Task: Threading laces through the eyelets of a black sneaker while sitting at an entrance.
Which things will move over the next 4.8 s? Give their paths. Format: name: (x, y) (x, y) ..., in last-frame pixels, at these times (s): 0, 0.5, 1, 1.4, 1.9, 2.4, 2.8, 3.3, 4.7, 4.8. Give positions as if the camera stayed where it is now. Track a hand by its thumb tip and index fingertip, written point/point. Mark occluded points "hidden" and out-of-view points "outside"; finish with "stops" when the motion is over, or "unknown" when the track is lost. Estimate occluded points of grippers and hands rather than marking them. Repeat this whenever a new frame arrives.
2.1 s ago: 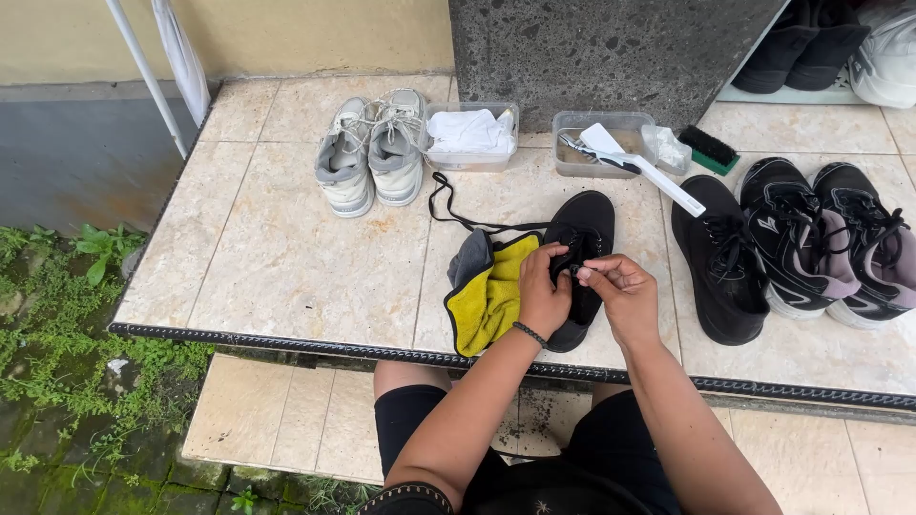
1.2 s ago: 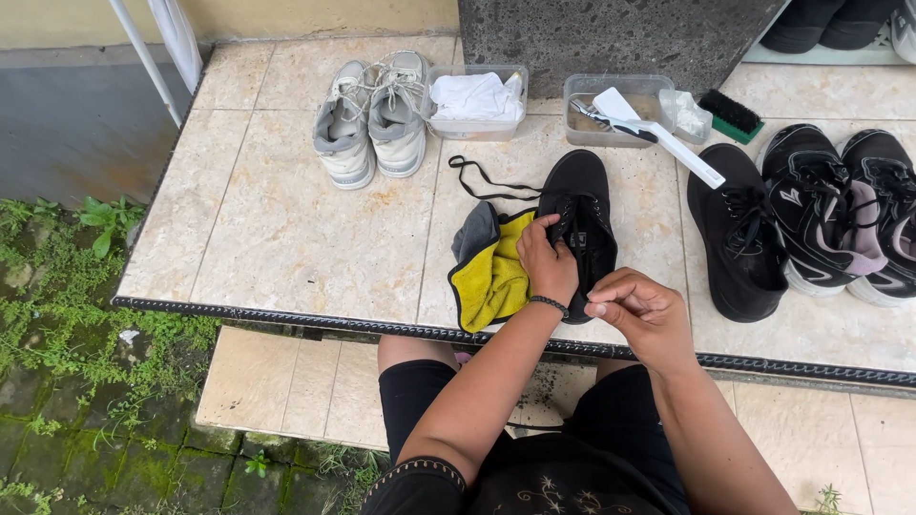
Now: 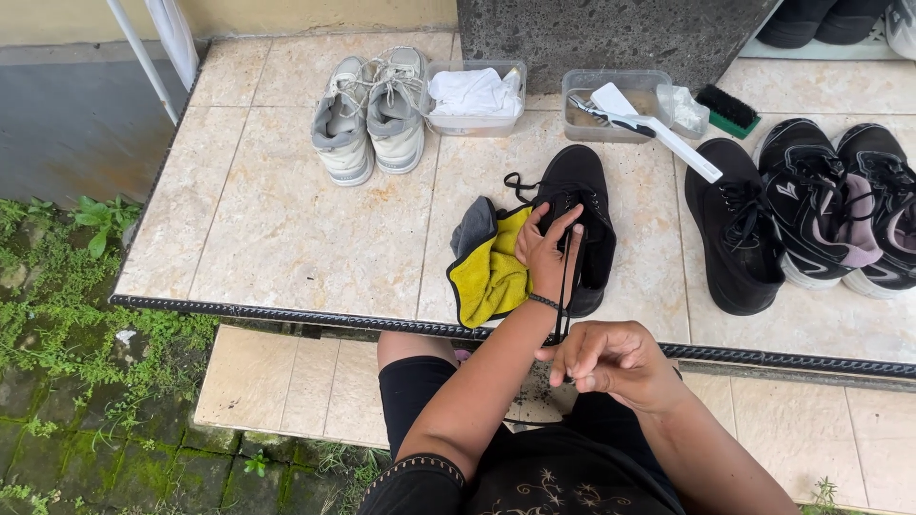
black shoelace: (565, 286) (568, 302) (567, 306) (571, 306) (571, 314) (587, 287) (598, 296) (610, 303) (599, 285) (598, 295)
left hand: (589, 217)/(559, 207) (577, 224)/(579, 205) (575, 225)/(578, 207) (575, 225)/(577, 207) (584, 218)/(560, 212) (586, 225)/(574, 243) (595, 248)/(587, 245) (591, 264)/(587, 253) (565, 240)/(564, 216) (557, 237)/(561, 211)
right hand: (574, 386)/(580, 380) (581, 432)/(577, 426) (578, 436)/(578, 431) (590, 465)/(586, 459) (624, 356)/(625, 354) (595, 230)/(597, 230) (599, 241)/(604, 241) (610, 243)/(608, 242) (588, 274)/(587, 271) (590, 274)/(591, 269)

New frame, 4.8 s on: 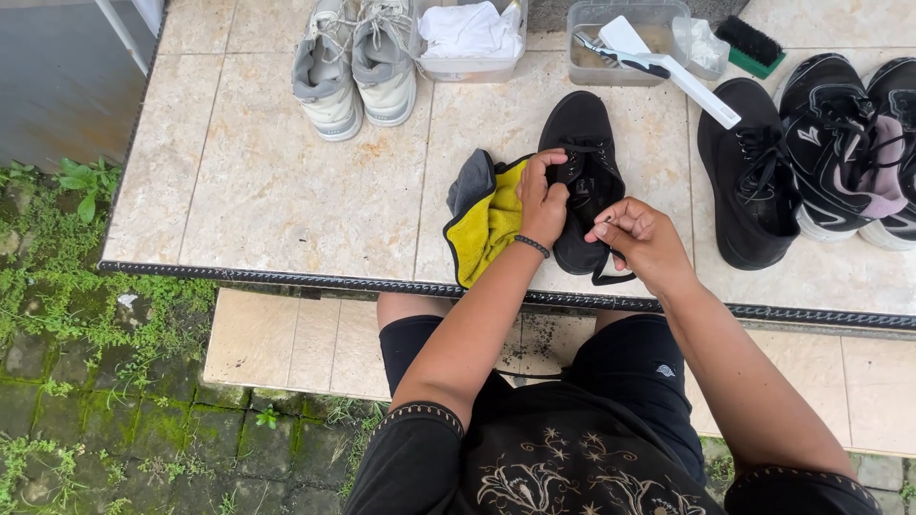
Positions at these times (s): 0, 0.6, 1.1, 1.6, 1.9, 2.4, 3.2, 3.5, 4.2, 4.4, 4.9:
left hand: (559, 189)/(564, 161) (591, 106)/(594, 86) (574, 98)/(580, 95) (576, 134)/(579, 120) (582, 104)/(582, 90) (593, 105)/(587, 124) (587, 111)/(582, 110) (596, 108)/(600, 105) (595, 104)/(601, 112) (583, 108)/(592, 117) (583, 118)/(595, 118)
right hand: (595, 228)/(596, 223) (595, 229)/(594, 229) (597, 230)/(596, 229) (597, 228)/(596, 229) (597, 228)/(596, 229) (596, 228)/(597, 230) (597, 228)/(597, 230) (597, 228)/(596, 228) (598, 229)/(600, 227) (601, 227)/(604, 224) (600, 244)/(603, 240)

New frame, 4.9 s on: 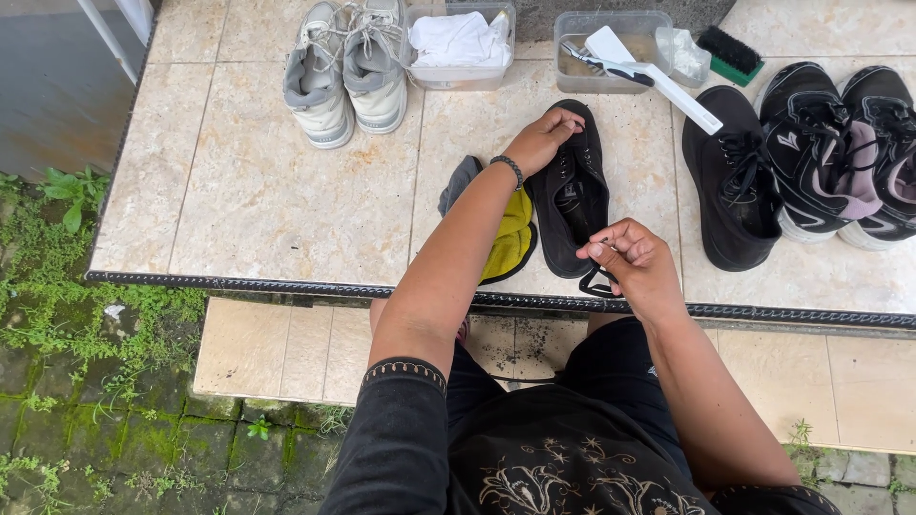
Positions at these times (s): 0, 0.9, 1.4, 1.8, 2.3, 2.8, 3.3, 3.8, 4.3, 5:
black canvas sneaker: (568, 187) (577, 186) (578, 177) (577, 179) (578, 172) (574, 173) (574, 173) (577, 173) (574, 187) (574, 187)
black shoelace: (591, 266) (595, 248) (582, 237) (596, 237) (611, 278) (612, 302) (652, 347) (658, 378) (652, 338) (614, 314)
left hand: (573, 123)/(584, 123) (559, 186)/(573, 131) (614, 193)/(565, 137) (612, 194)/(567, 138) (586, 202)/(580, 147) (585, 307)/(624, 274) (584, 266)/(588, 218) (608, 244)/(596, 187) (617, 246)/(639, 234) (665, 381)/(707, 363)
right hand: (590, 246)/(593, 242) (598, 266)/(598, 259) (576, 274)/(577, 271) (598, 272)/(599, 267) (612, 251)/(612, 244) (650, 362)/(641, 360) outside outside outside (783, 366)/(771, 356)

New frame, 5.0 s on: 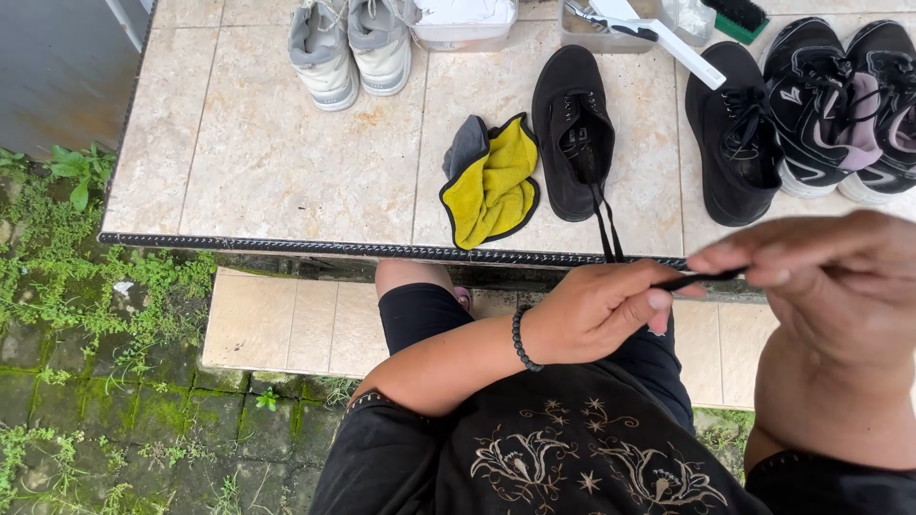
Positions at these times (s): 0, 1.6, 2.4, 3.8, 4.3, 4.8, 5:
black shoelace: (613, 243) (667, 172) (594, 117) (566, 118) stops
left hand: (661, 303)/(702, 289) (521, 148)/(519, 117) (570, 122)/(561, 106) (549, 112)/(553, 105) (555, 115)/(559, 122) (560, 135)/(557, 123) (564, 132)/(557, 104)

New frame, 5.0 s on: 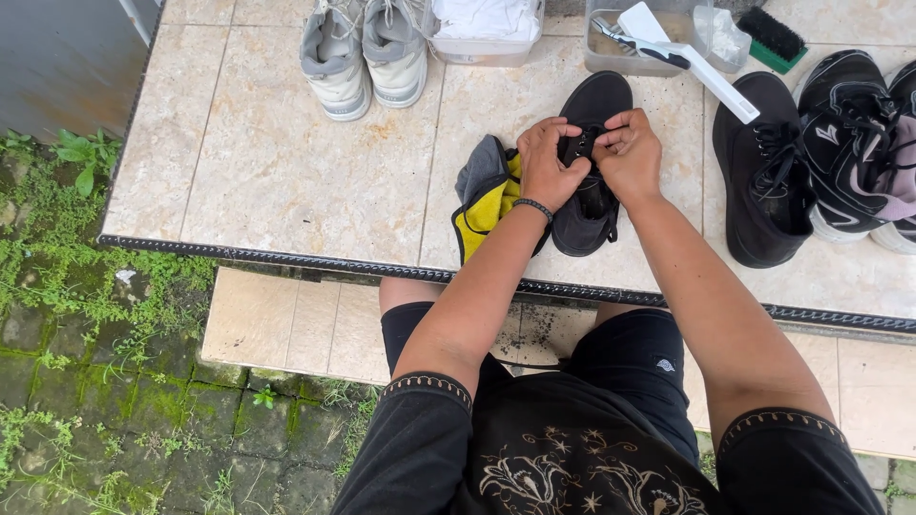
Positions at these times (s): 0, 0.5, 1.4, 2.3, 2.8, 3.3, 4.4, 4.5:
black shoelace: (585, 145) (585, 142) (590, 141) (580, 131) (592, 139) (622, 160) (592, 143) (593, 141)
left hand: (584, 156)/(579, 125) (571, 129)/(585, 123) (561, 119)/(569, 120) (530, 94)/(523, 79) (566, 127)/(574, 134) (561, 129)/(571, 136) (548, 123)/(547, 126) (543, 123)/(542, 127)
right hand: (599, 146)/(609, 127) (598, 140)/(607, 126) (654, 144)/(653, 130) (642, 137)/(632, 153) (641, 134)/(629, 153) (630, 138)/(632, 142) (623, 154)/(609, 160) (616, 167)/(598, 168)

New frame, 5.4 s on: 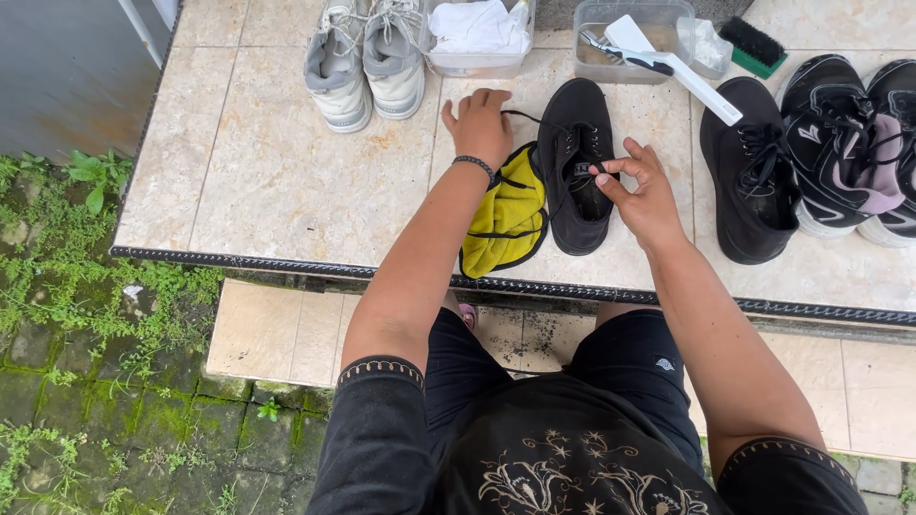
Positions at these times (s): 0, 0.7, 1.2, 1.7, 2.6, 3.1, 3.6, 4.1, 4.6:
black shoelace: (551, 126) (565, 137) (530, 94) (500, 107) (519, 103) (520, 107) (523, 103) (518, 104) (510, 105)
left hand: (501, 120)/(511, 101) (549, 119)/(556, 117) (496, 75)/(505, 63) (568, 121)/(560, 132) (564, 114)/(564, 123) (556, 116)/(556, 133) (550, 111)/(558, 128) (538, 115)/(551, 124) (487, 139)/(488, 132)
right hand: (597, 176)/(597, 167) (584, 190)/(590, 169) (590, 191)/(596, 175) (588, 190)/(591, 171) (589, 190)/(590, 171) (593, 131)/(588, 112) (595, 145)/(595, 124) (607, 151)/(602, 131) (601, 153)/(601, 131)

